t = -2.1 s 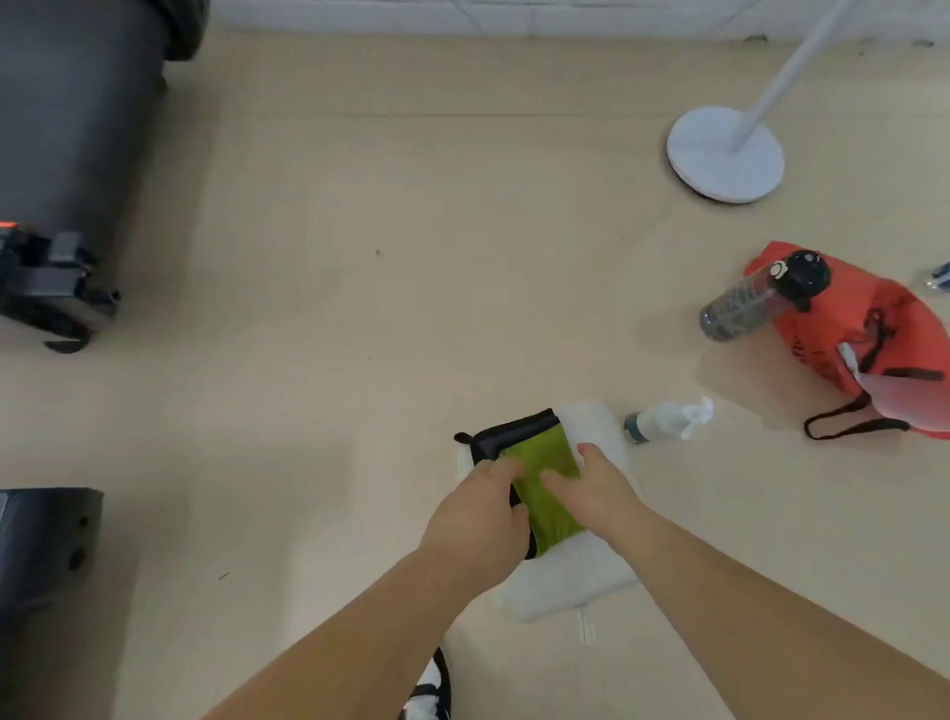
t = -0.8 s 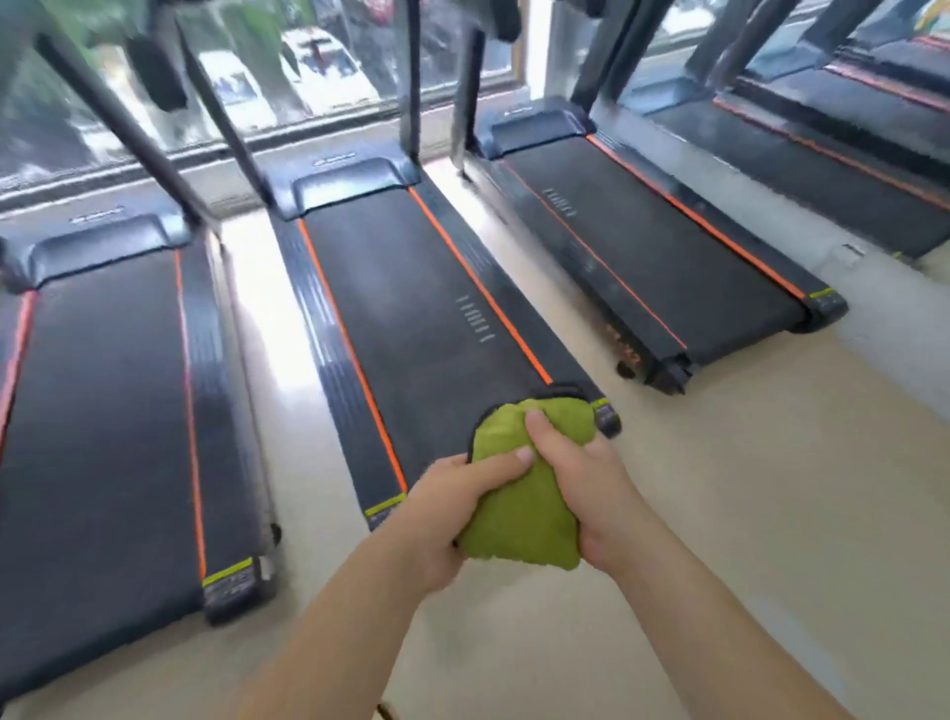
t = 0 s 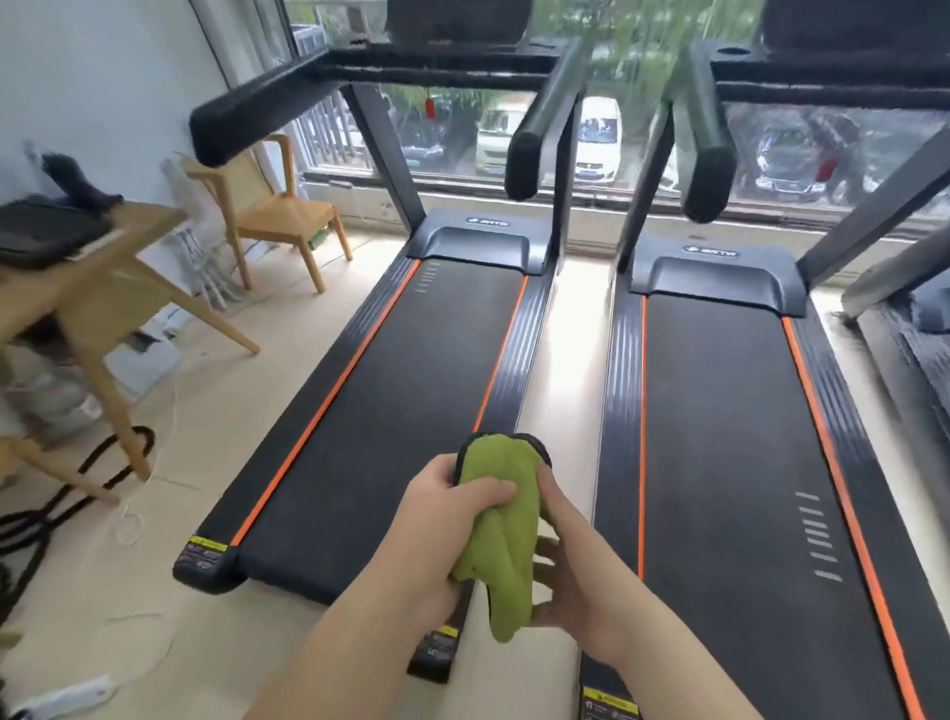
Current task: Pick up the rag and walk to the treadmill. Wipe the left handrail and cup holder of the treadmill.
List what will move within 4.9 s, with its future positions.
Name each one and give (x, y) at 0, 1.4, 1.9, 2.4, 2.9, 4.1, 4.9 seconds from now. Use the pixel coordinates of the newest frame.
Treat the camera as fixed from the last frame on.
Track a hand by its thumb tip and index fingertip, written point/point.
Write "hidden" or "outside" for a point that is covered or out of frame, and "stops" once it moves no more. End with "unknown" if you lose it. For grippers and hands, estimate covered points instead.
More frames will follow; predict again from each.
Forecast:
green and dark grey rag: (500, 520) (348, 74) (342, 2) outside (343, 30) (345, 33) outside
left hand: (511, 491)/(497, 470) (346, 49)/(352, 62) outside/(351, 1) outside (364, 34)/(364, 40) (348, 41)/(356, 43) outside
right hand: (534, 464)/(496, 498) (366, 51)/(364, 72) outside/(379, 5) outside (361, 25)/(376, 5) (358, 29)/(376, 17) (359, 32)/(376, 21)

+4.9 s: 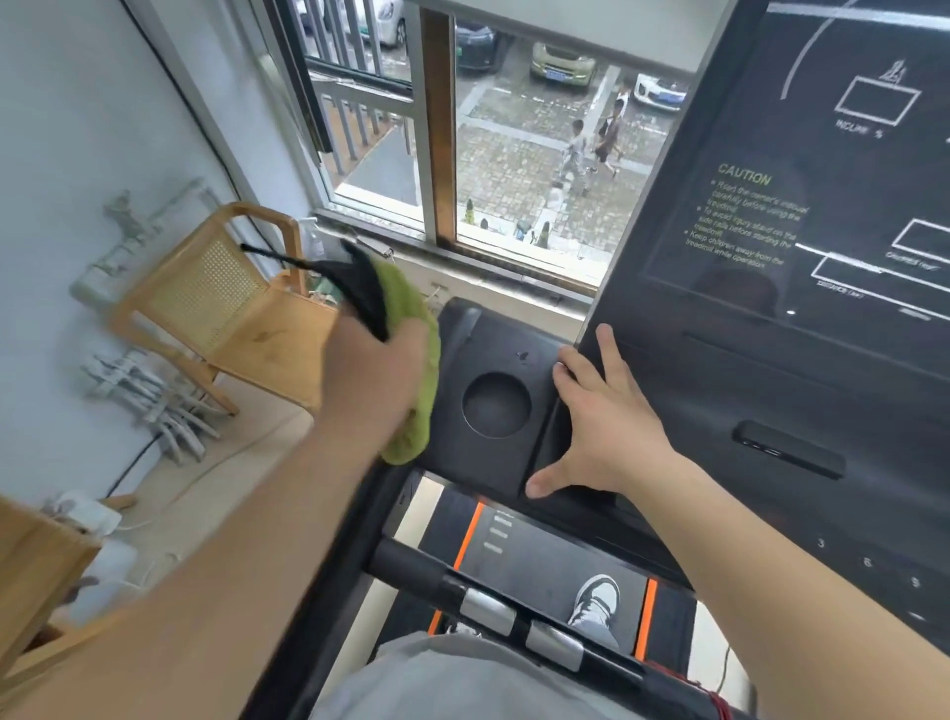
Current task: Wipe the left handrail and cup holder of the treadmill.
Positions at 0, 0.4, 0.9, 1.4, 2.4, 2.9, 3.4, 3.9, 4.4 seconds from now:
green and dark grey rag: (393, 341) (499, 340) (506, 329) (507, 325) (520, 323) (516, 385) (529, 324) (531, 312) (441, 350)
left hand: (414, 314)/(404, 303) (530, 390)/(546, 327) (530, 354)/(528, 311) (542, 354)/(534, 321) (546, 332)/(532, 326) (540, 418)/(541, 378) (561, 347)/(546, 341) (557, 304)/(538, 306) (465, 359)/(430, 343)
right hand: (520, 487)/(557, 358) (521, 487)/(561, 357) (524, 485)/(558, 343) (524, 483)/(553, 354) (525, 478)/(580, 331) (524, 484)/(578, 336) (522, 482)/(576, 338) (519, 479)/(576, 335) (520, 485)/(558, 350)

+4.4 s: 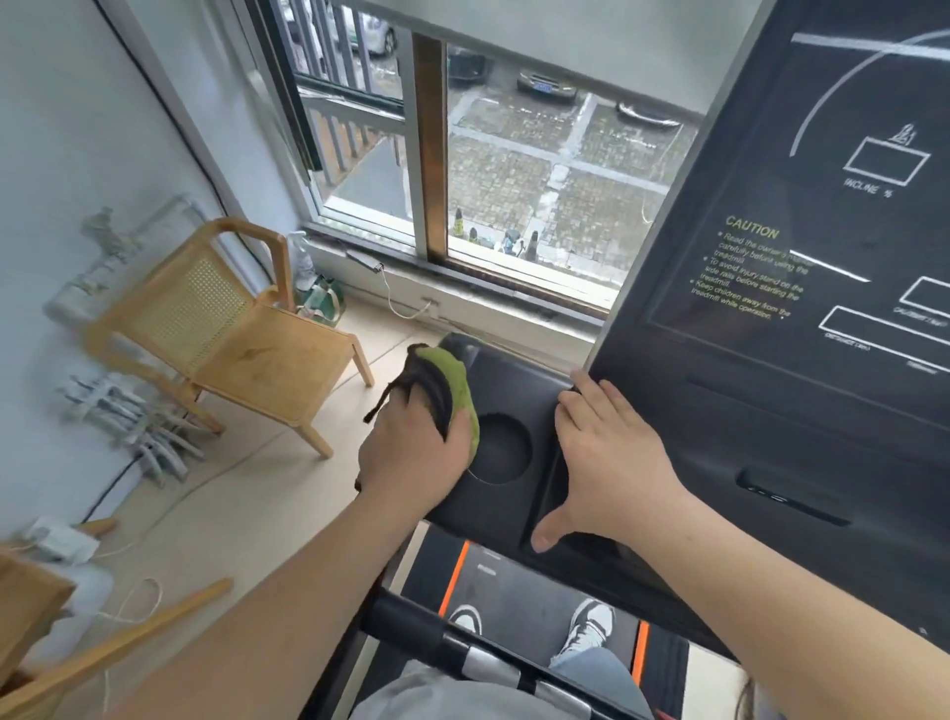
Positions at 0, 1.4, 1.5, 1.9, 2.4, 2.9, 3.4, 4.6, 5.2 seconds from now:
green and dark grey rag: (438, 393) (504, 335) (535, 346) (518, 401) (497, 506) (496, 543) (421, 436) (511, 348) (512, 355)
left hand: (463, 405)/(426, 385) (538, 333)/(523, 334) (559, 372)/(561, 352) (546, 444)/(548, 394) (513, 554)/(501, 519) (511, 585)/(498, 551) (467, 469)/(442, 421) (559, 376)/(545, 373) (565, 384)/(545, 376)
right hand: (522, 544)/(558, 394) (522, 538)/(544, 381) (527, 541)/(550, 390) (524, 535)/(589, 377) (526, 544)/(570, 391) (525, 546)/(572, 393) (522, 545)/(544, 374) (533, 553)/(543, 430) (540, 556)/(556, 453)

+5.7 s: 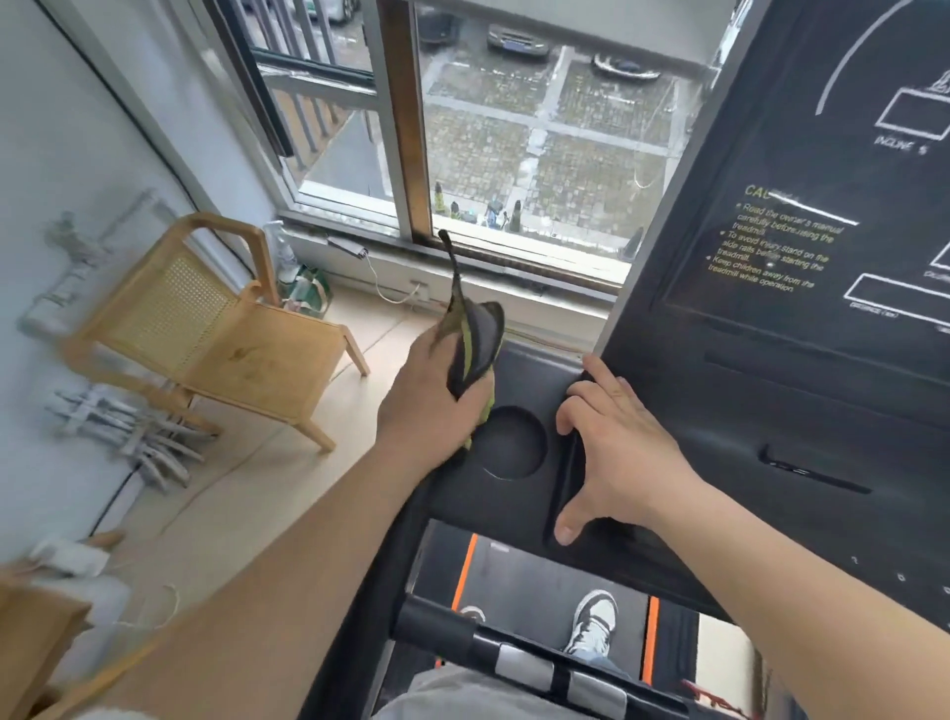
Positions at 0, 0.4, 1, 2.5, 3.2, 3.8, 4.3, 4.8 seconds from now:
green and dark grey rag: (471, 344) (421, 395) (408, 442) (388, 503) (348, 614) outside (344, 652) (375, 619)
left hand: (491, 373)/(476, 340) (442, 383)/(411, 376) (438, 451)/(402, 422) (405, 468)/(377, 465) (362, 574)/(338, 555) outside (383, 661)/(326, 574) (399, 662)/(411, 578)
right hand: (555, 542)/(561, 438) (543, 544)/(539, 406) (539, 568)/(560, 463) (541, 568)/(565, 467) (524, 568)/(564, 459) (488, 696)/(519, 701) (497, 672)/(497, 662) (476, 667)/(502, 670)

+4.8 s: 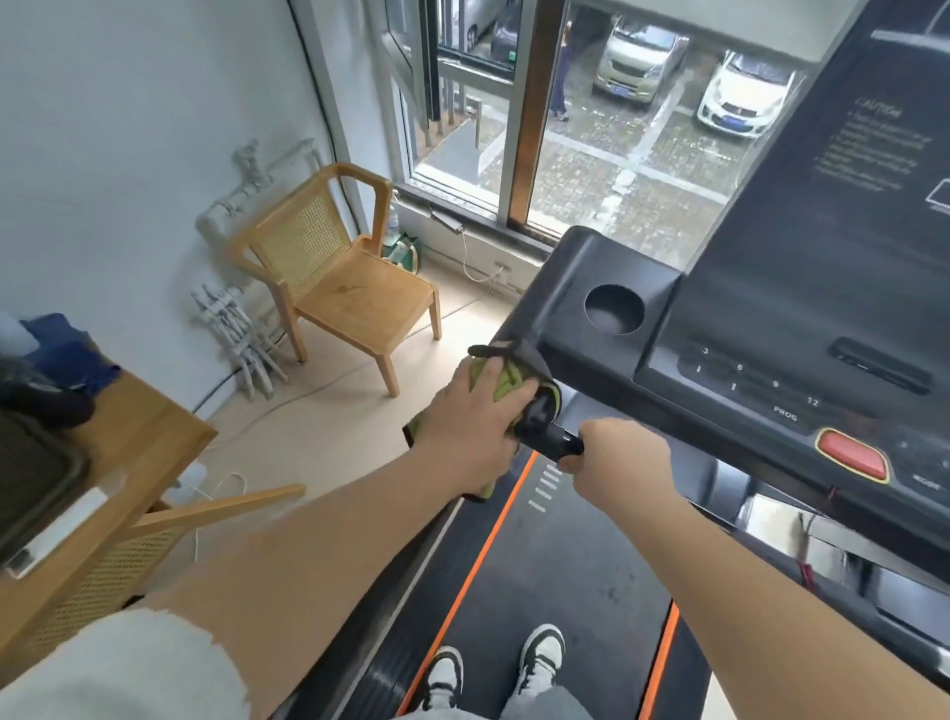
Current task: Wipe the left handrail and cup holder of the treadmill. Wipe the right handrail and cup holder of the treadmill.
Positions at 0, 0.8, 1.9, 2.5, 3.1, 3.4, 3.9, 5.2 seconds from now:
green and dark grey rag: (497, 401) (510, 368) (397, 528) (337, 624) (277, 699) outside (348, 592) (492, 424)
left hand: (510, 435)/(529, 379) (524, 373)/(520, 321) (431, 529)/(385, 470) (346, 586)/(333, 579) (270, 637)/(278, 648) outside/(250, 659) (370, 567)/(352, 542) (369, 517)/(389, 483)
right hand: (568, 452)/(591, 452) (571, 449)/(593, 445) (565, 453)/(588, 454) (413, 545)/(424, 554) (334, 637)/(370, 644) (354, 617)/(385, 632) (479, 530)/(485, 531) (476, 407)/(516, 450)

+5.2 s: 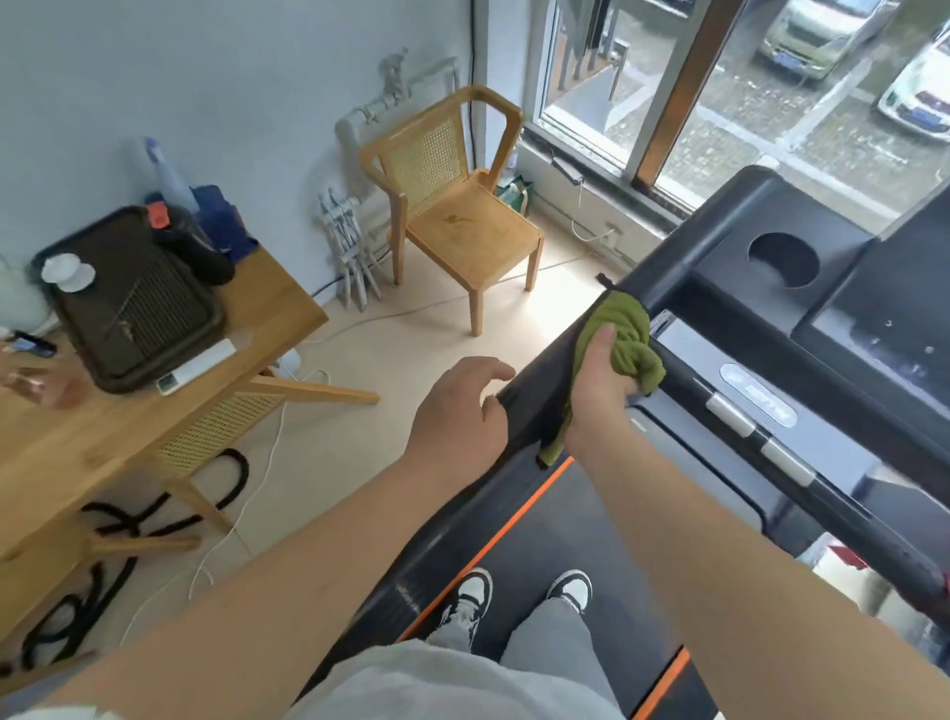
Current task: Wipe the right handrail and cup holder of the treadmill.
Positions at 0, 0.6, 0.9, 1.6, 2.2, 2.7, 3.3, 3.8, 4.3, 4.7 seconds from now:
green and dark grey rag: (616, 349) (491, 507) (567, 397) (511, 404) (384, 544) (330, 638) (344, 609) (374, 555) (492, 409) (566, 352)
left hand: (488, 397)/(513, 372) (442, 426)/(458, 406) (437, 458)/(435, 461) (361, 470)/(372, 460) (323, 480)/(339, 461) (339, 506)/(358, 483) (320, 489)/(347, 477) (334, 478)/(358, 495) (405, 434)/(408, 413) (455, 438)/(456, 408)
right hand: (610, 324)/(630, 383) (530, 456)/(497, 474) (547, 388)/(592, 415) (489, 424)/(539, 387) (358, 579)/(370, 516) (382, 595)/(360, 589) (407, 550)/(391, 551) (330, 577)/(390, 527) (475, 417)/(488, 386) (551, 345)/(563, 324)

